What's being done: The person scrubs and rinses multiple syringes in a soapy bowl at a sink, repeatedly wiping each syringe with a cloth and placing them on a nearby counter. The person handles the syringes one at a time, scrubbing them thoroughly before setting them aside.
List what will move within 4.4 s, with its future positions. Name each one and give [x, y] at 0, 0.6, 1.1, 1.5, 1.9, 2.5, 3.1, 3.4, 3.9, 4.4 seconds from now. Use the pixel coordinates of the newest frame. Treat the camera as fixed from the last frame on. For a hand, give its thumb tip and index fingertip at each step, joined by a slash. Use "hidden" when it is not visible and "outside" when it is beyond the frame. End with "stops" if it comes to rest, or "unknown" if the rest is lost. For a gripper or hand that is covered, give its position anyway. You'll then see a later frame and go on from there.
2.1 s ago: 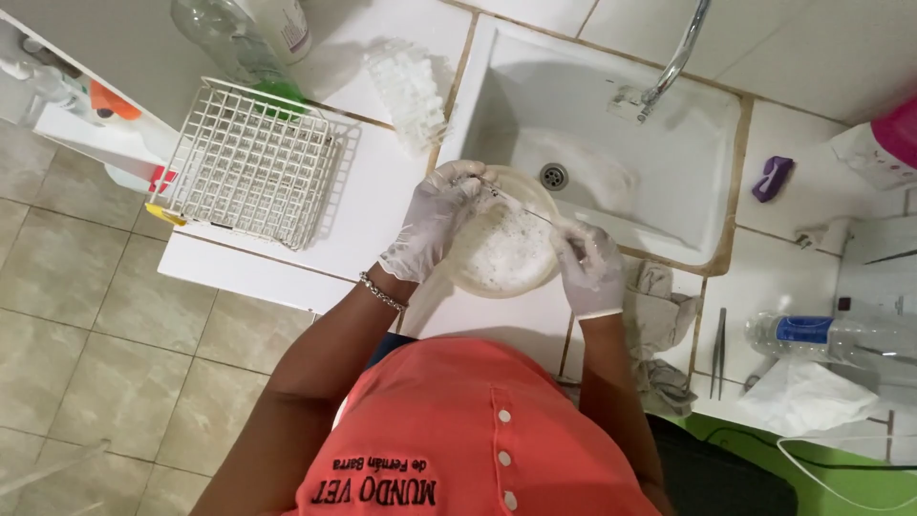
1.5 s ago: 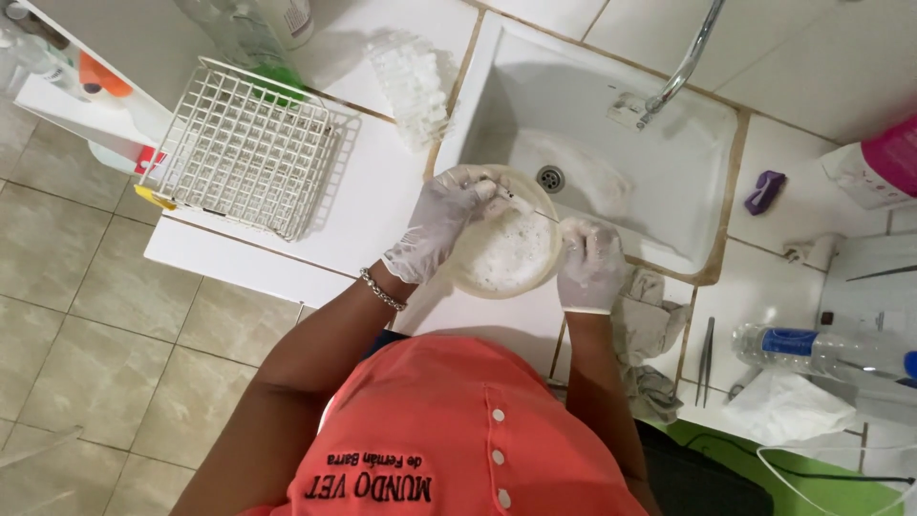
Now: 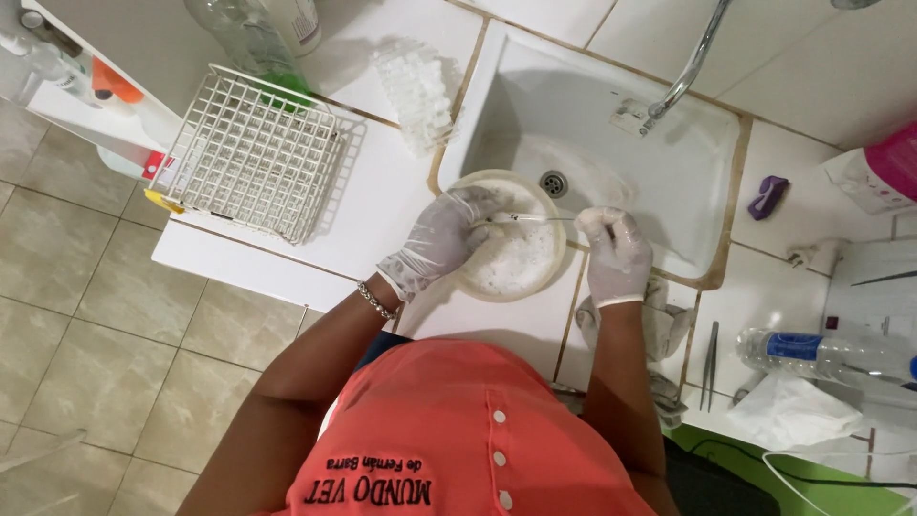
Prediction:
clear tube (syringe barrel): [502, 216] [476, 211] [483, 187] [509, 208] [513, 212] [498, 222] [513, 218] [495, 222] [506, 211] [503, 208]
small white soapy cloth: hidden hidden hidden [525, 195] [537, 202] [511, 216] [538, 204] [508, 217] [524, 200] [516, 202]
left hand: [494, 231]/[506, 201] [482, 212]/[491, 213] [488, 207]/[495, 200] [505, 216]/[510, 213] [511, 224]/[517, 224] [506, 220]/[510, 220] [511, 227]/[516, 229] [503, 230]/[502, 233] [504, 220]/[506, 210] [504, 217]/[505, 206]
right hand: [581, 212]/[581, 225] [613, 193]/[617, 202] [509, 252]/[521, 252] [533, 208]/[543, 187] [540, 206]/[548, 206] [518, 223]/[523, 218] [528, 207]/[542, 206] [511, 226]/[521, 222] [528, 208]/[537, 205] [509, 208]/[515, 206]

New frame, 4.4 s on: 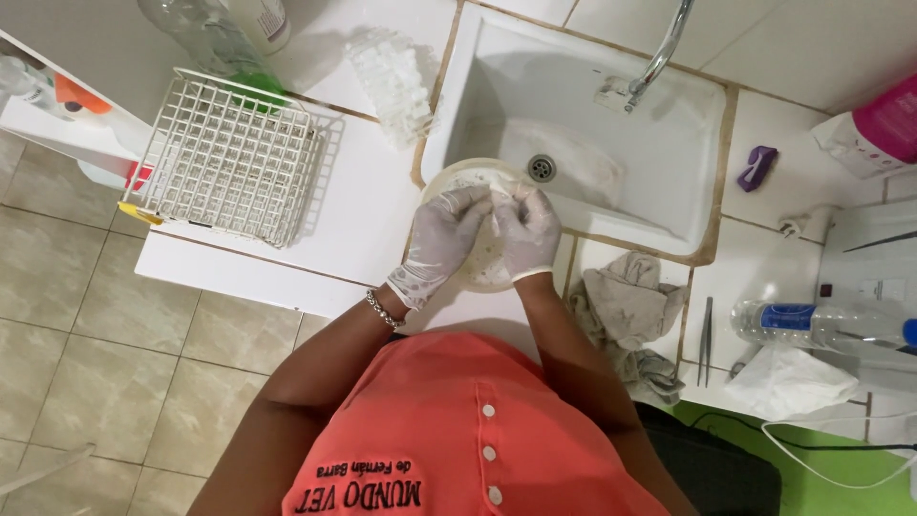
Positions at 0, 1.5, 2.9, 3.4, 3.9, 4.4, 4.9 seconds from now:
clear tube (syringe barrel): [489, 195] [456, 185] [477, 192] [479, 199] [469, 210] hidden hidden
small white soapy cloth: [502, 188] hidden [493, 189] [495, 197] [491, 209] [502, 218] [496, 191]
left hand: [490, 205]/[491, 193] [452, 191]/[460, 178] [491, 208]/[491, 196] [505, 202]/[500, 189] [464, 220]/[462, 205] [385, 87]/[376, 74] [338, 69]/[334, 57]
right hand: [495, 195]/[501, 192] [474, 215]/[481, 192] [484, 196]/[505, 176] [479, 208]/[489, 192] [480, 219]/[498, 210] [488, 225]/[498, 211] [480, 203]/[492, 192]

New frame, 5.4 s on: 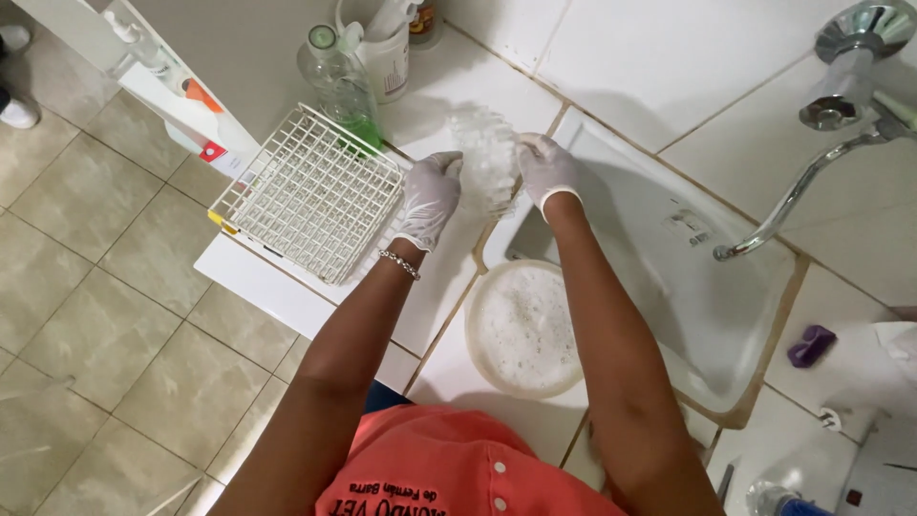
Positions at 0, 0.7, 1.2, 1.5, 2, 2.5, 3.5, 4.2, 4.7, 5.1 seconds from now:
clear tube (syringe barrel): hidden [492, 141] [536, 227] [529, 246] [532, 281] [564, 314] [554, 320] stops
small white soapy cloth: hidden hidden hidden hidden [553, 323] [592, 297] [570, 320] stops
left hand: [463, 164]/[465, 158] [465, 157]/[468, 141] [550, 242]/[549, 228] [536, 261]/[536, 260] [532, 297]/[534, 298] [547, 340]/[551, 343] [543, 328]/[553, 331] [540, 321]/[548, 308] stops
right hand: [514, 148]/[514, 140] [515, 146]/[521, 134] [539, 264]/[552, 260] [540, 328]/[565, 321] [554, 331]/[559, 322] [595, 298]/[599, 296] [587, 311]/[584, 308] [582, 309]/[577, 308] [561, 310]/[570, 309] [559, 315]/[572, 317]

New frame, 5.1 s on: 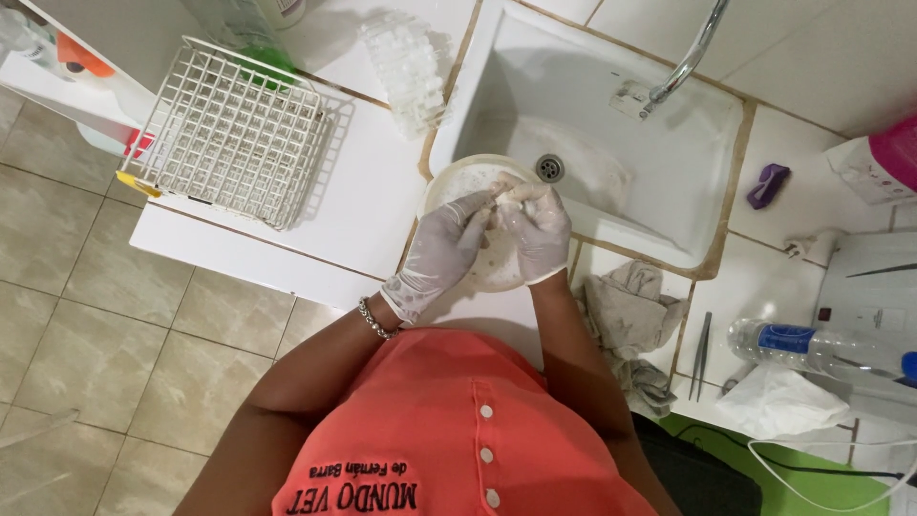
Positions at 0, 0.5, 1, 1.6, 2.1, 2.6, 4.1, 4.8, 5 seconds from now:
thin wire brush with dark tip: hidden hidden hidden hidden hidden hidden hidden [523, 197] [548, 191]
small white soapy cloth: [510, 198] [512, 202] [504, 198] [528, 193] [527, 190] hidden hidden hidden hidden
left hand: [484, 212]/[493, 196] [489, 210]/[497, 200] [483, 210]/[495, 196] [483, 200]/[496, 194] [479, 210]/[493, 200] [411, 51]/[406, 51] [471, 236]/[499, 237] [483, 225]/[485, 190] [484, 202]/[492, 164]
right hand: [499, 199]/[512, 197] [501, 204]/[513, 199] [489, 202]/[499, 198] [524, 189]/[531, 183] [528, 189]/[534, 186] [501, 237]/[517, 229] [492, 238]/[502, 235] [533, 204]/[539, 196] [560, 200]/[562, 194]

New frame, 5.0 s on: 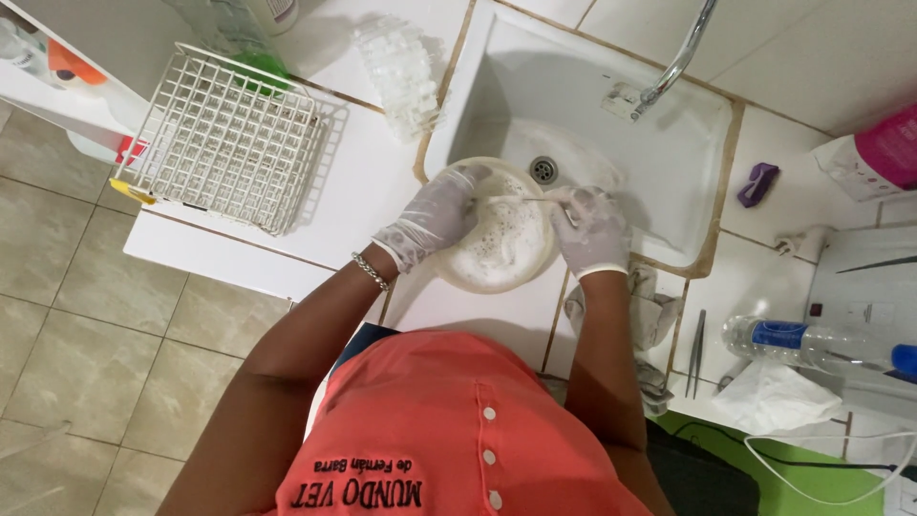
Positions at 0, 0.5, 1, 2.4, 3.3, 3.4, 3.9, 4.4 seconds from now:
thin wire brush with dark tip: [542, 199] [565, 208] [550, 218] [556, 197] [544, 195] [539, 197] [540, 194] [553, 195]
left hand: [478, 210]/[485, 172] [498, 209]/[496, 199] [499, 189]/[499, 166] [475, 185]/[473, 174] [498, 203]/[493, 178] [508, 203]/[501, 171] [492, 200]/[492, 182] [486, 202]/[490, 195]
right hand: [553, 208]/[556, 202] [580, 205]/[588, 204] [601, 223]/[602, 224] [603, 213]/[615, 212] [582, 193]/[588, 192] [566, 192]/[570, 190] [595, 189]/[601, 186] [609, 186]/[613, 185]

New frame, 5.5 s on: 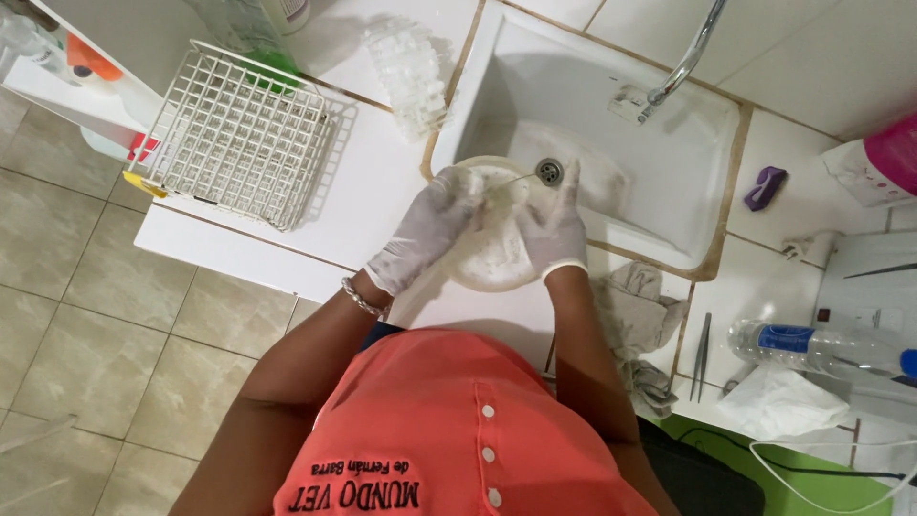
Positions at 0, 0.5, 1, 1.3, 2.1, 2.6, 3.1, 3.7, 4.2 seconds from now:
clear tube (syringe barrel): [480, 195] [487, 192] [495, 189] [490, 181] [526, 183] [485, 139] hidden hidden hidden
left hand: [476, 194]/[461, 167] [458, 188]/[438, 177] [487, 190]/[492, 173] [491, 195]/[497, 183] [509, 199]/[514, 194] [467, 155]/[468, 150] [409, 47]/[404, 39] [482, 174]/[478, 177] [471, 208]/[467, 213]
right hand: [520, 200]/[578, 155] [501, 231]/[509, 230] [514, 240]/[508, 223] [507, 201]/[498, 183] [539, 214]/[534, 184] [503, 234]/[515, 235] [493, 236]/[496, 214] [508, 226]/[517, 211] [506, 226]/[518, 207]

